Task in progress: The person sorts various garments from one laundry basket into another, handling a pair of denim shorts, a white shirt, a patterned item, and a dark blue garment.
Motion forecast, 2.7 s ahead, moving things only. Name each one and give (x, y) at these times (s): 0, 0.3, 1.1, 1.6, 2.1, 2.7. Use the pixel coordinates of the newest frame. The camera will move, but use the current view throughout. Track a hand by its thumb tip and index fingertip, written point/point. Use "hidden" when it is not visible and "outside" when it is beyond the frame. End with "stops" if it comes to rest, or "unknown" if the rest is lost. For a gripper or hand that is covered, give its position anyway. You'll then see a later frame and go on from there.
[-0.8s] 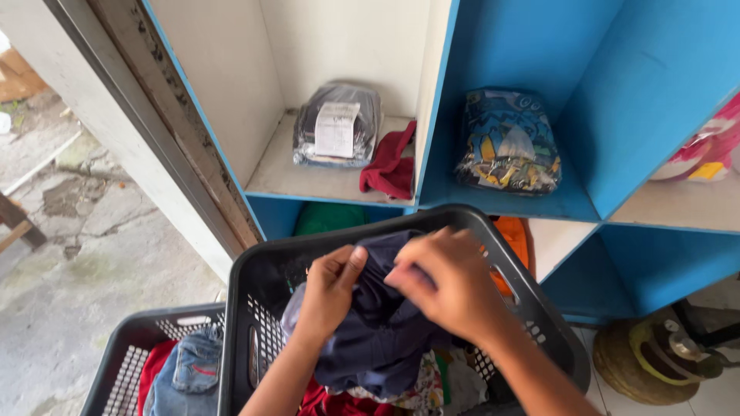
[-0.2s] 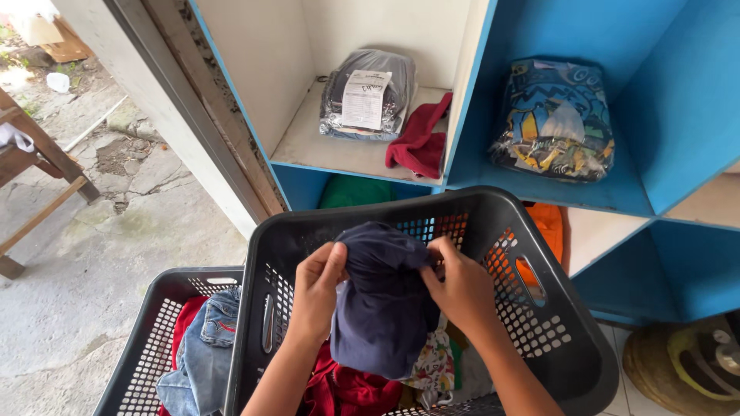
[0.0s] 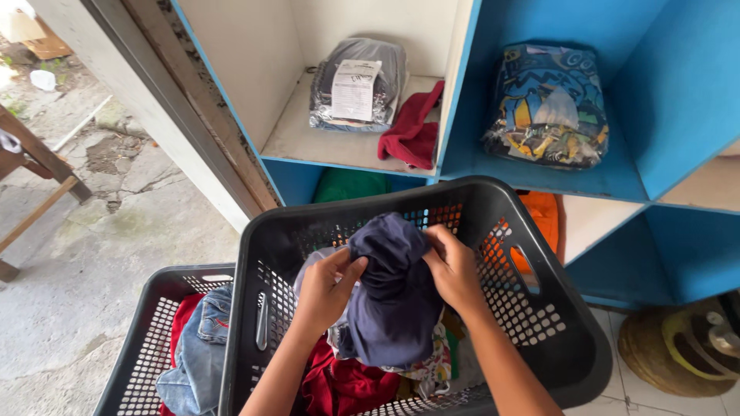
dark blue garment: (391, 291) (379, 291) (389, 298) (363, 275) (376, 295) (383, 294)
left hand: (365, 261)/(351, 274) (346, 255)/(321, 242) (388, 278)/(369, 261) (311, 242)/(312, 254) (364, 258)/(357, 266) (385, 270)/(371, 263)
right hand: (418, 244)/(417, 238) (392, 234)/(397, 230) (395, 254)/(399, 248) (437, 232)/(445, 227) (376, 272)/(388, 265) (391, 273)/(398, 273)

